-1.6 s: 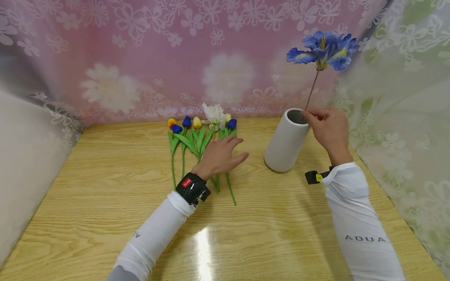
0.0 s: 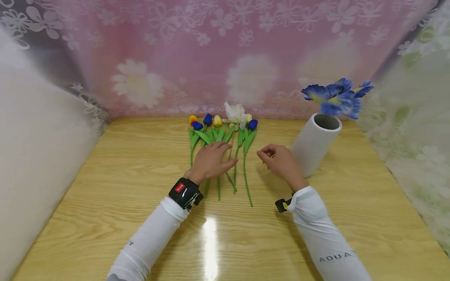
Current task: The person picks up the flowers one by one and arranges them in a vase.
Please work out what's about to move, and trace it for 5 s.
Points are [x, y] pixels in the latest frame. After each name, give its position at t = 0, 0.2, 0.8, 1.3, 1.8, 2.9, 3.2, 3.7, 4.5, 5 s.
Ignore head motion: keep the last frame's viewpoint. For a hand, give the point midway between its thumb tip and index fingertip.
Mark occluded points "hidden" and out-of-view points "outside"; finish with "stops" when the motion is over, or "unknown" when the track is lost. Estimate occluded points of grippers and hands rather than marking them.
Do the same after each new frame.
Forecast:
blue tulip: [247, 144] [247, 144] [247, 144] [248, 143] [255, 140] [300, 73] [323, 62] [376, 47] [385, 61] [364, 77]
left hand: [238, 153] [234, 154] [227, 156] unknown
right hand: [261, 154] [254, 159] [247, 167] [249, 169] [253, 162] [295, 113] [314, 103] [356, 79] [361, 94] [347, 111]

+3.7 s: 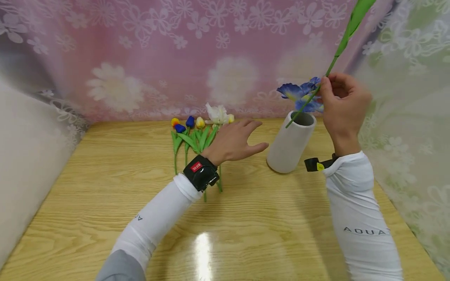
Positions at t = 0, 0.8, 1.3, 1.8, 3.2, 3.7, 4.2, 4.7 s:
blue tulip: [342, 48] [351, 61] [334, 76] [320, 96] [324, 93] stops
pale yellow tulip: [229, 123] [229, 123] [229, 123] [229, 123] [229, 123] [215, 138] [217, 138] [225, 140]
left hand: [267, 134] [271, 138] [266, 143] [251, 149] [216, 160] [216, 160] [217, 159] [221, 157]
right hand: [325, 79] [331, 93] [320, 109] [302, 123] [223, 160] [222, 163] [223, 160] [232, 154]

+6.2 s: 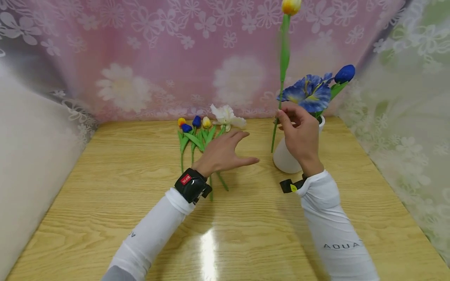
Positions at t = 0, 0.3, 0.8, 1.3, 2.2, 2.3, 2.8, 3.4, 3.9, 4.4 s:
pale yellow tulip: [284, 65] [315, 50] [356, 41] [353, 50] [328, 77] stops
left hand: [257, 146] [260, 141] [267, 142] [266, 147] [249, 154] [245, 154] [226, 155] [212, 157] [209, 161] [208, 162]
right hand: [281, 111] [304, 93] [336, 78] [331, 97] [314, 119] [302, 122] [250, 144] [228, 154] [223, 151] [222, 152]

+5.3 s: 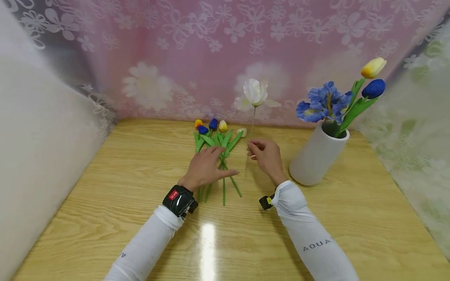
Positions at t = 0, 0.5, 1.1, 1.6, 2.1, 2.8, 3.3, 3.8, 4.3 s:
white iris flower: [255, 101] [290, 66] [379, 33] [431, 35] [407, 58] [378, 83] stops
left hand: [235, 160] [252, 153] [264, 152] [270, 154] [268, 157] [257, 158] [236, 160] [223, 161] [216, 163]
right hand: [250, 144] [276, 121] [330, 101] [364, 102] [355, 117] [346, 131] [280, 148] [239, 164] [230, 168]

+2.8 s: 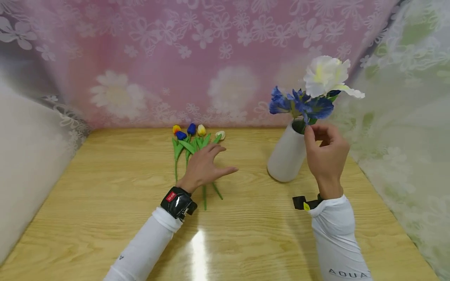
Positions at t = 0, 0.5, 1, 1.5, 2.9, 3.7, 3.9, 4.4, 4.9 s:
blue tulip: [192, 150] [192, 150] [192, 150] [194, 152] [284, 82] [344, 67] [358, 65] [353, 76] [349, 88]
left hand: [234, 158] [214, 162] [202, 164] [195, 167] [233, 158] [244, 155] [248, 155] [249, 158] [247, 161]
right hand: [311, 128] [254, 147] [218, 166] [210, 170] [278, 120] [323, 101] [330, 99] [329, 106] [321, 118]

